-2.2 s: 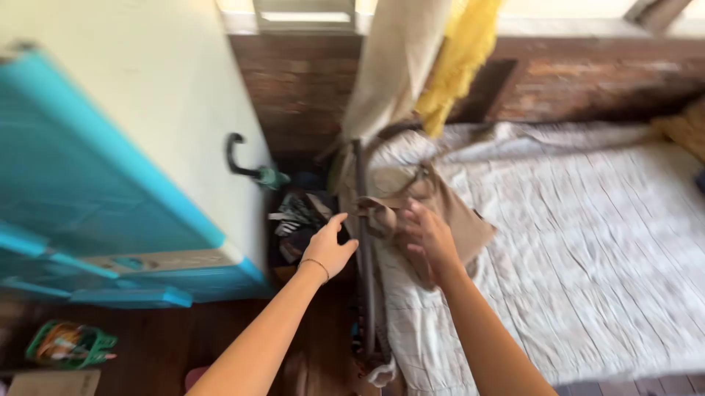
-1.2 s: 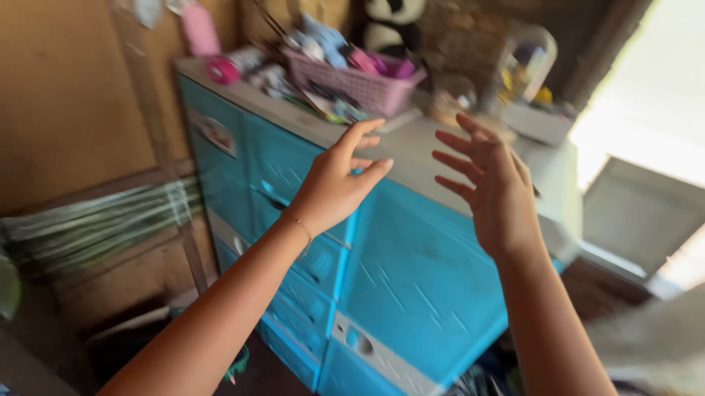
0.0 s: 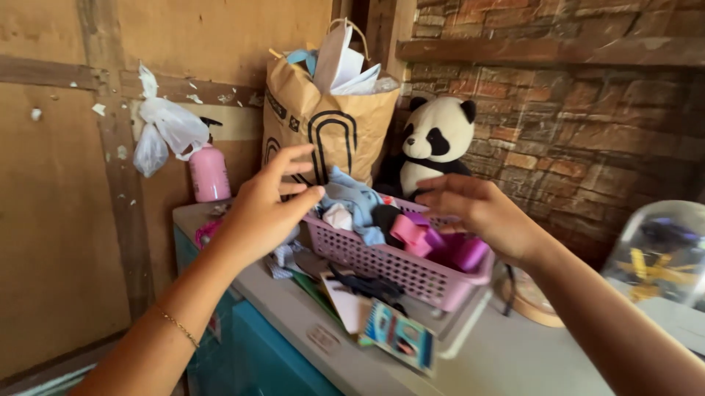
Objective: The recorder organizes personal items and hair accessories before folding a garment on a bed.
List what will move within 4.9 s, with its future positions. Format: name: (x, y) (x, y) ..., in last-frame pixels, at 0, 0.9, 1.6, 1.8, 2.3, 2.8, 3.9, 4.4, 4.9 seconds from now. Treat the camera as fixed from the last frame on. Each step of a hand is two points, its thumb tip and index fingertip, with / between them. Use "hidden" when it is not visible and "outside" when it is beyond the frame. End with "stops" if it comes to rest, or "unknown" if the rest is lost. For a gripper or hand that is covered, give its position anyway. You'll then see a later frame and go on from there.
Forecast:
ID card with black lanyard: (397, 333) (550, 380) (594, 355) (616, 352) (535, 281) (553, 199) (529, 253) (517, 263) (508, 259)
purple resistance band: (457, 249) (457, 249) (457, 249) (457, 249) (457, 249) (457, 249) (457, 249) (457, 249) (571, 267)
left hand: (319, 192)/(307, 149) (524, 302)/(531, 286) (645, 295)/outside (645, 309)/(661, 345) (532, 239)/(525, 246) (521, 185)/(521, 189) (514, 244)/(525, 236) (501, 264)/(506, 261) (519, 268)/(520, 265)
right hand: (439, 198)/(422, 186) (534, 391)/(552, 363) (653, 328)/(634, 351) (672, 313)/(663, 355) (513, 321)/(552, 244) (574, 244)/(558, 177) (533, 270)/(528, 256) (551, 298)/(578, 307) (604, 256)/(594, 258)

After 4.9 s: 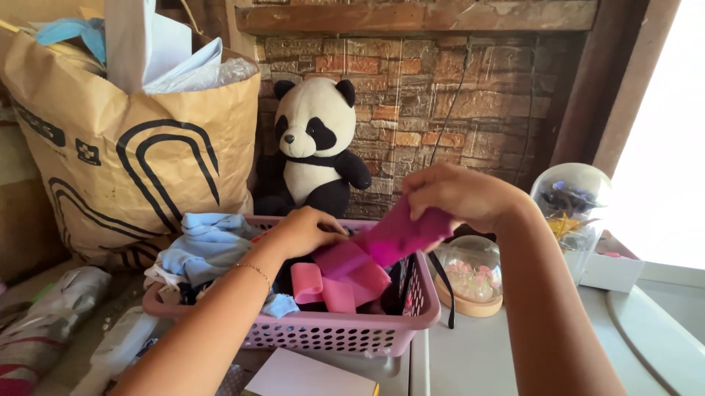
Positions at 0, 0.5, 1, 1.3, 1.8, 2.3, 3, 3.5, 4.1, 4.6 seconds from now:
purple resistance band: (391, 236) (382, 186) (464, 96) (451, 129) (439, 308) (458, 245) (414, 239) (340, 220) (324, 225) (352, 223)
left hand: (345, 241)/(345, 237) (317, 215)/(314, 222) (347, 244)/(342, 241) (342, 244)/(337, 240) (361, 194)/(381, 181) (407, 196)/(415, 195) (371, 196)/(382, 190) (343, 203)/(337, 150) (330, 155)/(324, 119) (358, 236)/(335, 179)
right hand: (413, 212)/(405, 216) (445, 138)/(435, 138) (583, 45)/(522, 9) (536, 60)/(480, 33) (412, 170)/(395, 175) (445, 123)/(412, 128) (412, 102)/(388, 113) (413, 130)/(395, 134) (323, 209)/(305, 190) (362, 179)/(348, 181)

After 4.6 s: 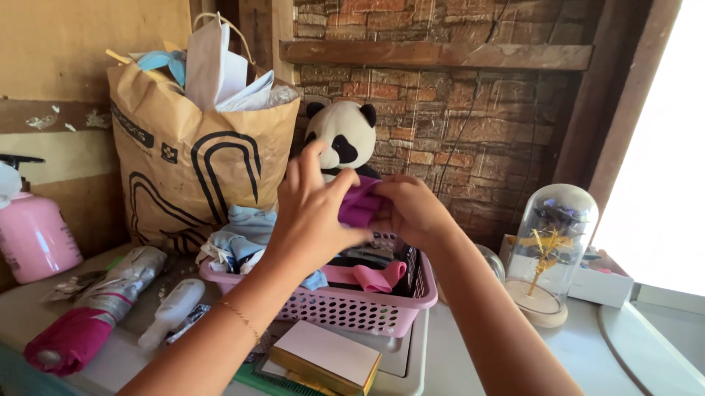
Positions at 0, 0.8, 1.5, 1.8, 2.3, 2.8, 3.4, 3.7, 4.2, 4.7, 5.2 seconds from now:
purple resistance band: (360, 202) (334, 185) (344, 209) (383, 252) (398, 274) stops
pink resistance band: (374, 276) (372, 270) (436, 175) (460, 195) (437, 212) (417, 206) (358, 211) (375, 229) (356, 241) (374, 261) (337, 223)
black pouch with strap: (412, 267) (412, 267) (412, 267) (412, 267) (412, 267) (412, 267) (412, 267) (412, 267) (422, 266) (419, 240) (390, 177)
left hand: (372, 232)/(354, 179) (316, 186)/(315, 173) (335, 214)/(341, 199) (371, 254)/(386, 239) (386, 225)/(391, 214) (402, 210)/(412, 209) (355, 155)/(364, 156) (371, 216)/(392, 207) (346, 212)/(353, 203) (336, 261)/(342, 257) (410, 211)/(370, 161)
right hand: (379, 183)/(366, 184) (378, 288)/(370, 264) (489, 122)/(493, 116) (488, 114)/(492, 111) (463, 149)/(453, 137) (481, 147)/(480, 128) (362, 203)/(354, 200) (394, 194)/(380, 195) (429, 249)/(421, 242) (430, 206)/(433, 214) (402, 168)/(397, 154)

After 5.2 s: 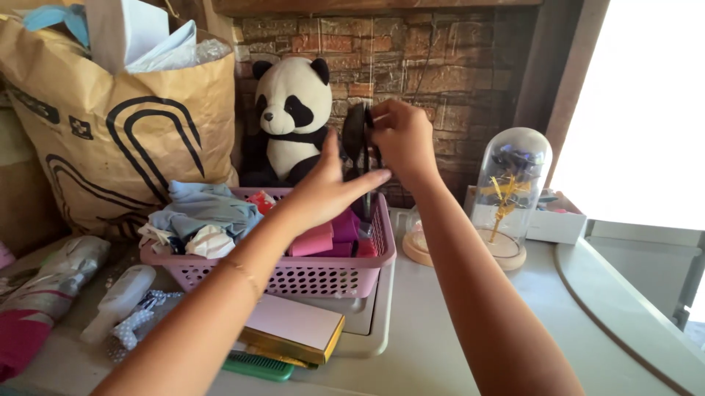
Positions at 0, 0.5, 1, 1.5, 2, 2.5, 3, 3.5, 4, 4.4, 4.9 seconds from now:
black pouch with strap: (356, 137) (377, 149) (410, 197) (390, 193) (352, 187) stops
gold box with white top: (292, 328) (292, 328) (292, 328) (292, 328) (275, 266) (267, 255) (265, 257) (282, 301) (251, 188) (253, 220) (249, 202)
light blue cloth: (207, 209) (207, 209) (207, 209) (207, 209) (207, 209) (207, 209) (207, 209) (207, 209) (207, 209) (236, 208) (213, 195)
left hand: (385, 176)/(343, 125) (377, 174)/(360, 134) (404, 188)/(392, 188) (313, 216)/(323, 210) (270, 268)/(279, 229) (267, 281)/(276, 224) (277, 280)/(281, 227) (279, 305)/(291, 267) (212, 225)/(201, 144) (230, 233)/(247, 221) (200, 195)/(216, 194)
right hand: (378, 132)/(372, 116) (389, 147)/(373, 145) (384, 175)/(391, 184) (302, 203)/(346, 226) (300, 298)/(303, 246) (298, 282)/(318, 253) (311, 288)/(315, 246) (324, 325)/(326, 270) (314, 233)/(316, 185) (290, 253)/(293, 210) (277, 234)/(284, 214)

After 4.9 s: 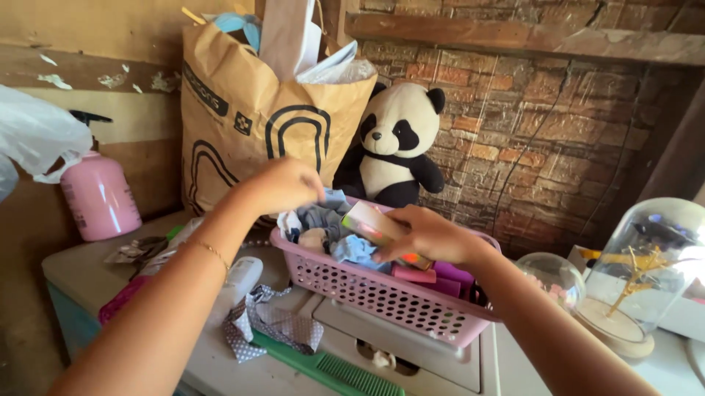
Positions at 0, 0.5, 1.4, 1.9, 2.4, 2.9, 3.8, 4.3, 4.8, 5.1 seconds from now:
gold box with white top: (380, 231) (387, 225) (407, 204) (424, 215) (422, 202) stops
green comb: (331, 369) (331, 369) (331, 369) (331, 369) (331, 369) (407, 299) (483, 275) (509, 249) stops
pearl headband with polka-dot bow: (268, 321) (268, 321) (268, 321) (268, 321) (268, 321) (349, 299) (357, 277) (347, 281) (304, 247) (314, 207)
small translucent bottle: (239, 283) (239, 283) (239, 283) (239, 283) (239, 283) (239, 283) (239, 283) (272, 271) (272, 243) (248, 221)
light blue cloth: (334, 215) (366, 207) (387, 181) (382, 184) stops
left hand: (313, 210)/(323, 212) (354, 212)/(346, 223) (364, 206)/(373, 191) (381, 214)/(361, 205) (327, 236)/(333, 222) (322, 310)/(329, 300) (353, 247)/(350, 249) (310, 250)/(300, 233) (297, 221)/(282, 210) (271, 180)/(263, 181)
right hand: (380, 261)/(382, 242) (395, 255)/(391, 219) (384, 222)/(393, 209) (413, 225)/(419, 192) (377, 330)/(383, 296) (401, 295)/(405, 280) (433, 238)/(450, 248) (376, 243)/(365, 237) (309, 263)/(313, 254) (327, 197)/(325, 192)

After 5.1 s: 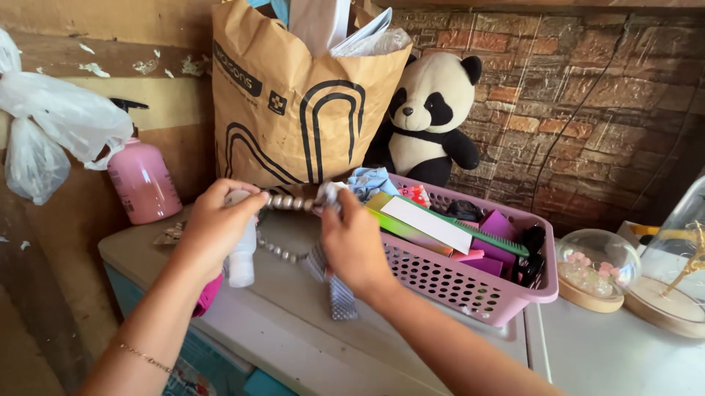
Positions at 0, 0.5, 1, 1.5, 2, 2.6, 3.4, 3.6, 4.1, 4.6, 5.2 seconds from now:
pearl headband with polka-dot bow: (308, 225) (460, 98) (478, 244) (488, 257) (465, 263) (510, 269) (475, 228) stops
small translucent bottle: (240, 242) (328, 197) (421, 224) (415, 218) (412, 197) (506, 236) stops
folded pink and silver umbrella: (209, 286) (209, 286) (209, 286) (209, 286) (209, 286) (209, 286) (242, 250) (238, 233) (287, 208) (396, 194) (492, 196)
left hand: (264, 195)/(257, 195) (361, 127)/(352, 112) (421, 237)/(423, 232) (414, 240)/(419, 233) (419, 203)/(424, 173) (470, 271)/(498, 251) (274, 225)/(265, 221) (244, 235)/(217, 220) (295, 227)/(269, 206) (378, 194)/(335, 178) (493, 202)/(484, 187)
right hand: (324, 212)/(322, 205) (501, 80)/(483, 83) (502, 259)/(507, 211) (572, 262)/(568, 273) (483, 258)/(491, 257) (531, 268)/(519, 267) (321, 222)/(323, 218) (269, 207)/(272, 211) (269, 188)/(283, 206) (393, 192)/(391, 159) (503, 213)/(506, 192)

